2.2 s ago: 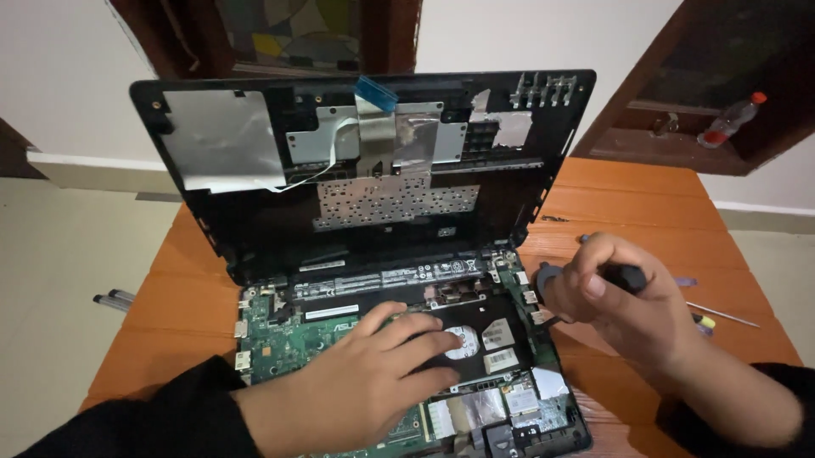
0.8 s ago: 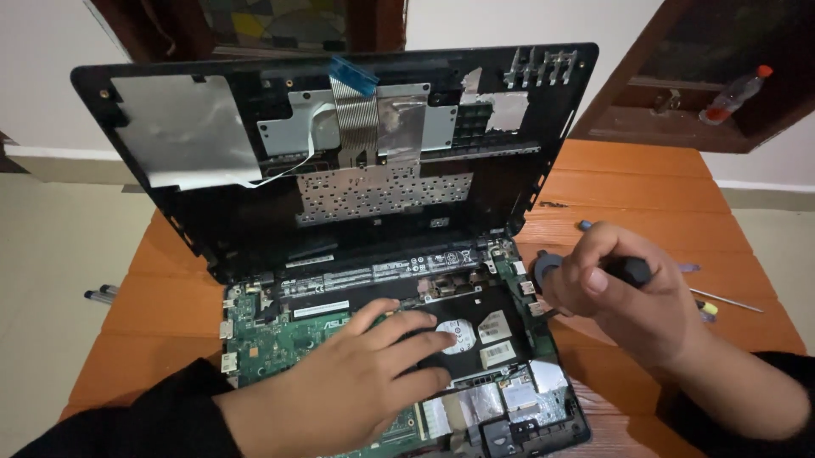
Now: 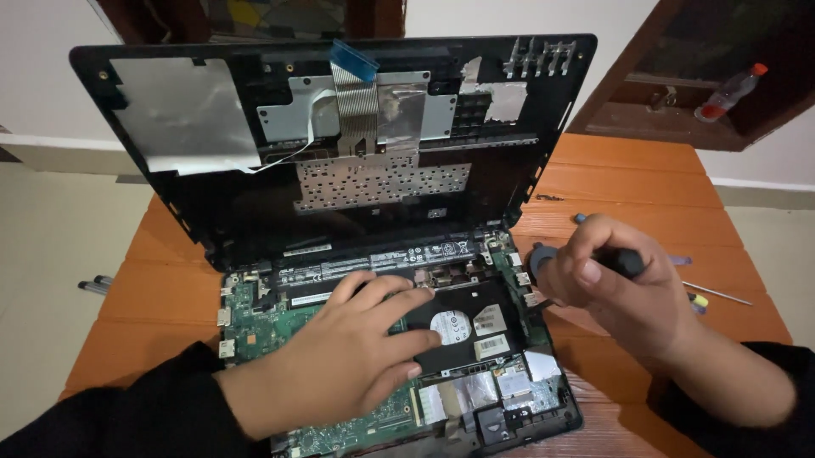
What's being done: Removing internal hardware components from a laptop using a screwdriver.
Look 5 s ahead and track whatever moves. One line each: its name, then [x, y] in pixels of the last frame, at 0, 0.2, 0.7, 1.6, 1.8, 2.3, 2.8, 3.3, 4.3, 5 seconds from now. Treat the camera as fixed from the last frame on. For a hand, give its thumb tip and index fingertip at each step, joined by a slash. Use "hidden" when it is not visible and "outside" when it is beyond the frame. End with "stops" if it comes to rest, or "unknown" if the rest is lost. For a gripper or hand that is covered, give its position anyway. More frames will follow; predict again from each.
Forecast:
black-handled screwdriver: [611, 263] [583, 273] [600, 234] [461, 246] [457, 243] [453, 240] hidden hidden hidden hidden
left hand: [413, 372]/[433, 347] [416, 373]/[435, 345] [404, 379]/[440, 347] [415, 381]/[438, 352] [414, 380]/[440, 351] [427, 310]/[442, 303] [465, 249]/[467, 260] [474, 262]/[476, 236] [388, 245]/[413, 259] [504, 271]/[434, 222]
right hand: [579, 266]/[581, 276] [560, 285]/[539, 282] [558, 252]/[592, 201] [440, 258]/[442, 224] [430, 265]/[444, 203] [439, 260]/[428, 255] [466, 266]/[475, 272] [438, 282]/[486, 279] [441, 272]/[467, 283] [441, 278]/[444, 282]

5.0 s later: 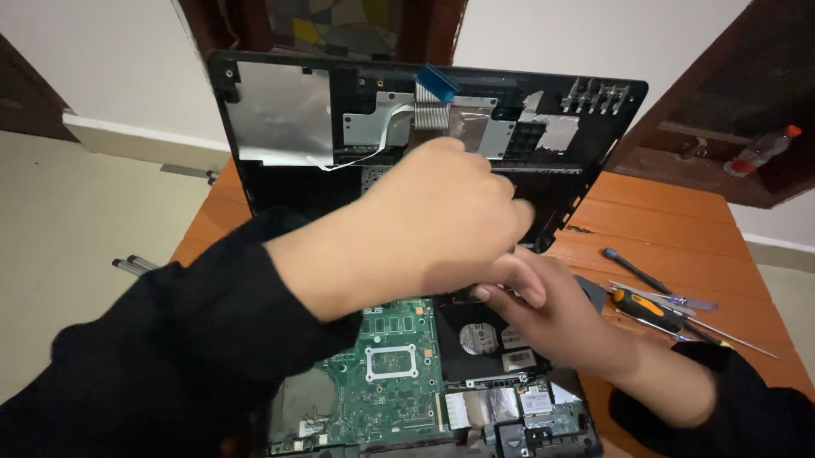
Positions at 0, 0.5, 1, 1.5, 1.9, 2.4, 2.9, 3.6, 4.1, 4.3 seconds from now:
black-handled screwdriver: hidden hidden [507, 262] [490, 269] [486, 265] [451, 273] [449, 268] [450, 281] hidden hidden
left hand: [544, 286]/[480, 234] [522, 278]/[501, 259] [482, 290]/[457, 267] [382, 319]/[371, 308] [382, 320]/[369, 308] [380, 324]/[373, 308] [365, 265]/[427, 233] [449, 260]/[477, 256] [500, 279]/[451, 255] [504, 283]/[438, 264]
right hand: [478, 289]/[479, 293] [475, 301]/[524, 299] [475, 285]/[479, 297] [471, 290]/[455, 273] [459, 290]/[449, 274] [438, 297]/[427, 274] [447, 291]/[422, 278] [451, 290]/[418, 289] [438, 310]/[422, 294] [432, 319]/[426, 310]

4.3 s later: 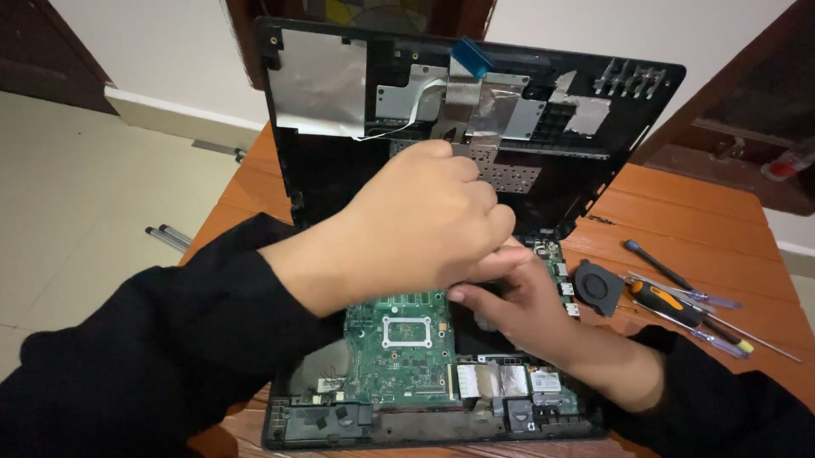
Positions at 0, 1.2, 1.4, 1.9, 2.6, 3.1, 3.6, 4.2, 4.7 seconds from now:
black-handled screwdriver: hidden [496, 237] [498, 246] [525, 286] [531, 359] [532, 394] [521, 373] [490, 396] [476, 400]
left hand: [525, 257]/[461, 235] [354, 295]/[348, 294] [358, 295]/[352, 297] [361, 306]/[368, 305] [390, 355]/[402, 339] [391, 364]/[406, 348] [392, 367]/[405, 352] [397, 380]/[429, 362] [398, 378]/[424, 359]
right hand: [451, 291]/[445, 283] [468, 264]/[454, 245] [467, 280]/[460, 248] [492, 317]/[490, 287] [499, 387]/[495, 357] [490, 405]/[487, 380] [488, 396]/[478, 366] [496, 399]/[489, 384] [487, 394]/[462, 382]

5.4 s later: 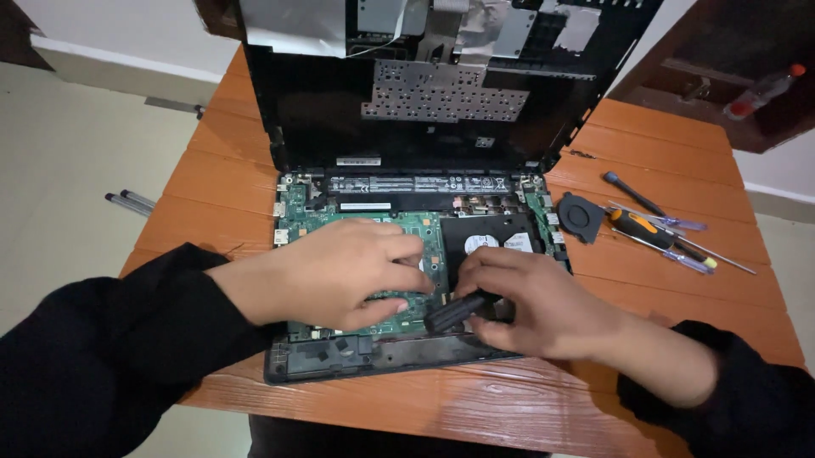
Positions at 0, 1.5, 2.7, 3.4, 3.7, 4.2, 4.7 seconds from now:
black-handled screwdriver: [458, 310] [526, 382] [578, 299] [654, 261] [657, 256] [631, 266] [645, 260]
left hand: [403, 309]/[426, 291] [409, 321]/[436, 299] [425, 351]/[446, 339] stops
right hand: [469, 322]/[459, 302] [491, 345]/[459, 319] [560, 314]/[553, 277] [608, 278]/[699, 240] [622, 272]/[687, 239] [600, 285]/[662, 260] [617, 273]/[672, 249]

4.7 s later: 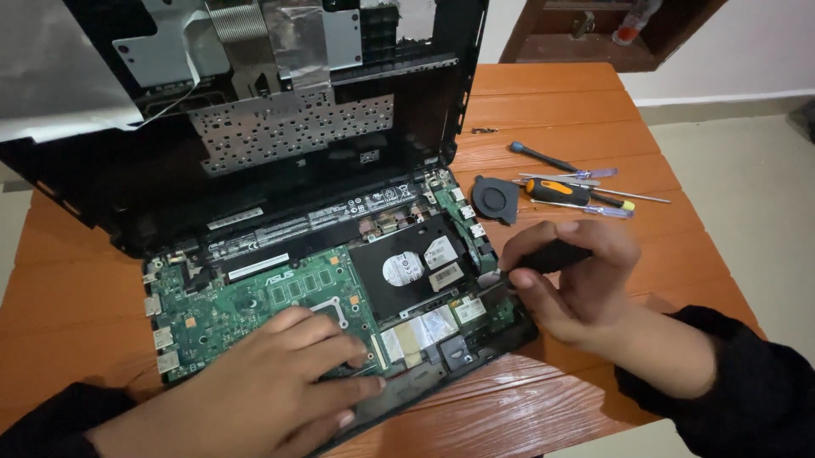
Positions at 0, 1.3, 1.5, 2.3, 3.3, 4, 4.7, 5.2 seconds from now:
black-handled screwdriver: [545, 260] [522, 265] [527, 267] [566, 283] [564, 285] [557, 275] [536, 272] [507, 283]
right hand: [524, 277]/[566, 245] [566, 256]/[545, 256] [565, 258]/[548, 247] [614, 265]/[590, 253] [608, 287]/[585, 266] [556, 270]/[568, 246] [543, 290]/[573, 259] [543, 307]/[551, 293]

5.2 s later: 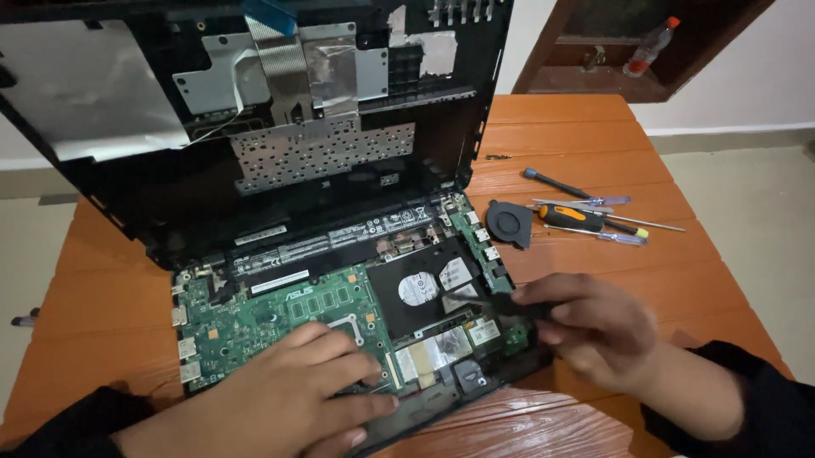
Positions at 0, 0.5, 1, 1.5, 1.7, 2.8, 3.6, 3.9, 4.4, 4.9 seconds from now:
black-handled screwdriver: [520, 307] [550, 292] [548, 278] [554, 295] [537, 306] [524, 319] [525, 324] [517, 322] stops
left hand: [370, 429]/[394, 403] [369, 430]/[393, 406] [366, 430]/[392, 403] [354, 421]/[380, 402] [331, 349]/[352, 338] [280, 332]/[301, 357] [262, 365]/[308, 373] outside outside outside
right hand: [555, 332]/[564, 317] [576, 318]/[600, 304] [568, 294]/[581, 278] [592, 313]/[611, 307] [579, 329]/[588, 317] [562, 342]/[576, 327] [564, 346]/[571, 330] [556, 340]/[555, 322] [559, 335]/[560, 315] [557, 337]/[562, 318]

